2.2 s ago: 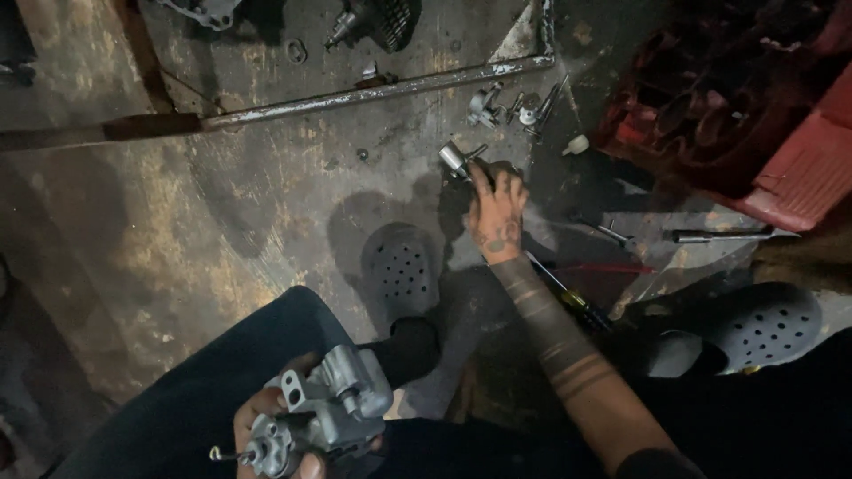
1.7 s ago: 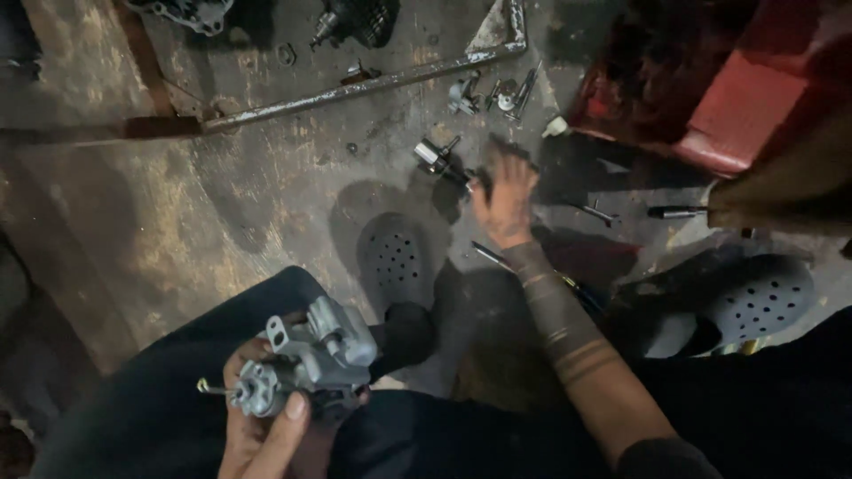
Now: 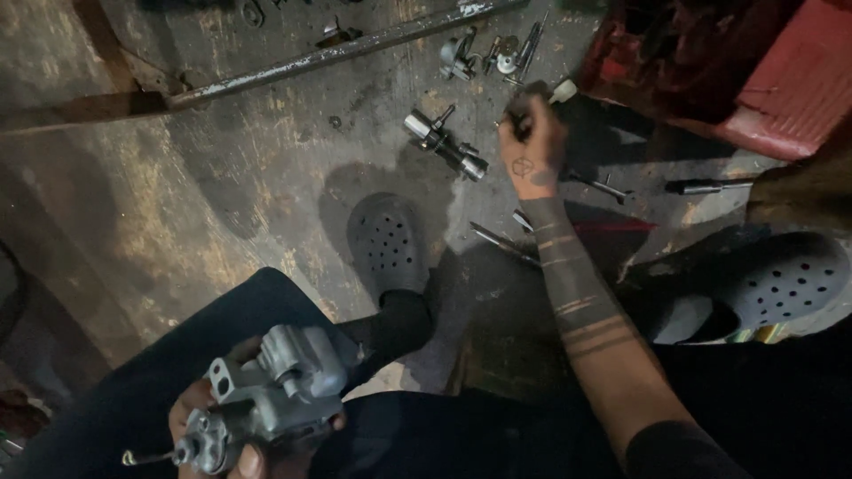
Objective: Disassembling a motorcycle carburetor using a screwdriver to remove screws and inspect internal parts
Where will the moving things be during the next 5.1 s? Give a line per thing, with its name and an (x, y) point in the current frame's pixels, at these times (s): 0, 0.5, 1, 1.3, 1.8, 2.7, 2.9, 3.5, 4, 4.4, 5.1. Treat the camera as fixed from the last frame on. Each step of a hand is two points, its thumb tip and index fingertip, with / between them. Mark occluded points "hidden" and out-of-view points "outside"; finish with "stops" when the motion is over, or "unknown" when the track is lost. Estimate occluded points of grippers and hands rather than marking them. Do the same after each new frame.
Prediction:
silver carburetor body: hidden hidden (280, 420) (308, 388) (372, 361) (379, 395) (375, 402) (373, 416) (387, 414) (384, 413) (392, 416)
small metal screw: hidden hidden hidden (486, 54) (425, 330) (418, 337) (411, 339) (408, 372) (429, 361) (444, 359) hidden
right hand: (509, 126)/(514, 104) (516, 80)/(514, 59) (503, 83)/(505, 40) (494, 67)/(492, 48) (441, 343)/(427, 316) (439, 347)/(419, 320) (429, 348)/(415, 326) (431, 384)/(422, 372) (470, 389)/(451, 375) (466, 378)/(464, 344) (427, 449)/(467, 381)

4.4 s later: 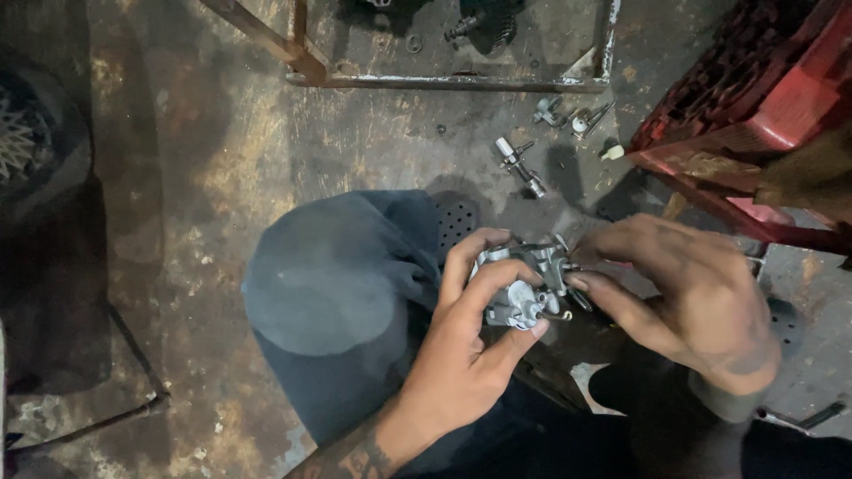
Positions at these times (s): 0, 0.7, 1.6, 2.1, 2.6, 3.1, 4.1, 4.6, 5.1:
silver carburetor body: (524, 285) (529, 290) (475, 285) (381, 324) (334, 346) (325, 347) (347, 330) (430, 287) (576, 279)
thin dark metal screw: hidden hidden hidden hidden hidden (619, 144) (605, 147) (617, 139) (724, 189)
left hand: (541, 326)/(536, 282) (546, 330)/(534, 284) (492, 315)/(481, 269) (378, 322)/(371, 308) (324, 326)/(315, 315) (303, 343)/(310, 325) (345, 319)/(334, 308) (443, 317)/(416, 285) (577, 331)/(570, 249)
right hand: (581, 284)/(592, 253) (565, 306)/(594, 274) (553, 255)/(552, 237) (576, 187)/(583, 175) (572, 150)/(586, 134) (605, 149)/(614, 136) (601, 155)/(612, 147) (611, 148)/(622, 141) (740, 211)/(763, 185)

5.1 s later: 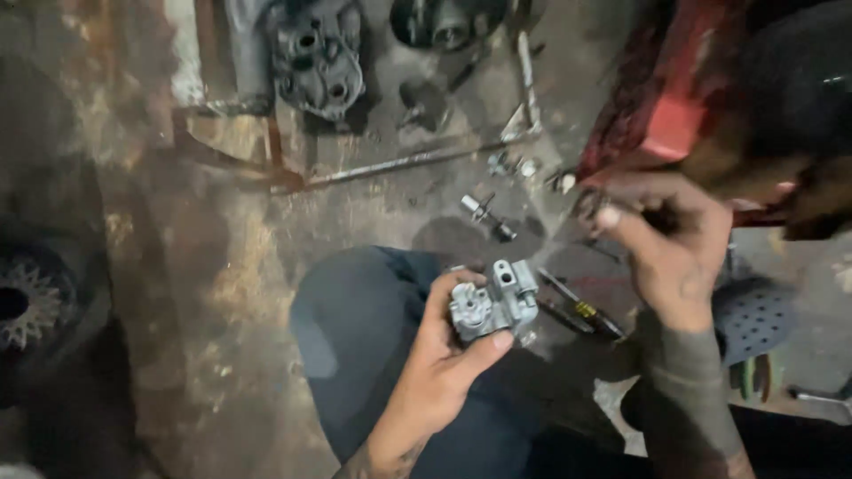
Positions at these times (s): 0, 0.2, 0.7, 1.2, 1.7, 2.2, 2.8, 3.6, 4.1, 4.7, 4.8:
silver carburetor body: (493, 302) (542, 331) (656, 402) (701, 437) outside outside (785, 473) (803, 467) (787, 442) (781, 434) (777, 421)
thin dark metal screw: (588, 206) (597, 291) (712, 326) (760, 354) outside hidden hidden hidden hidden hidden hidden
left hand: (504, 344)/(483, 279) (549, 379)/(527, 291) (669, 468)/(636, 346) outside/(728, 452) outside/(803, 475) outside/(806, 427) outside/(793, 388) (804, 470)/(790, 381) (796, 465)/(771, 371) (790, 453)/(768, 352) (780, 445)/(759, 346)
right hand: (604, 220)/(613, 197) (607, 307)/(618, 282) (720, 344)/(741, 299) (778, 378)/(795, 339) outside/(824, 474) outside outside outside outside/(833, 455) outside/(813, 438) (825, 472)/(803, 431)

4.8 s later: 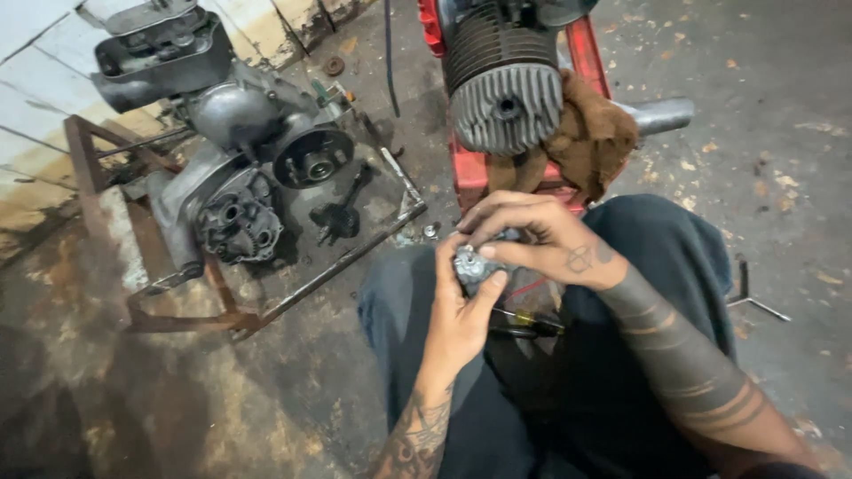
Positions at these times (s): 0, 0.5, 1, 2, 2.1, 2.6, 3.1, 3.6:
silver carburetor body: (481, 261) (459, 271) (433, 271) (425, 290) (422, 286) (428, 271) (450, 260) (431, 285)
left hand: (506, 278)/(477, 239) (478, 284)/(450, 246) (446, 287)/(420, 257) (441, 300)/(419, 269) (440, 298)/(418, 269) (449, 290)/(395, 257) (434, 289)/(418, 254) (428, 286)/(446, 274)
right hand: (479, 260)/(473, 252) (460, 256)/(457, 251) (432, 257)/(431, 251) (418, 279)/(425, 273) (419, 271)/(418, 260) (462, 239)/(436, 232) (479, 226)/(457, 237) (435, 263)/(422, 244)

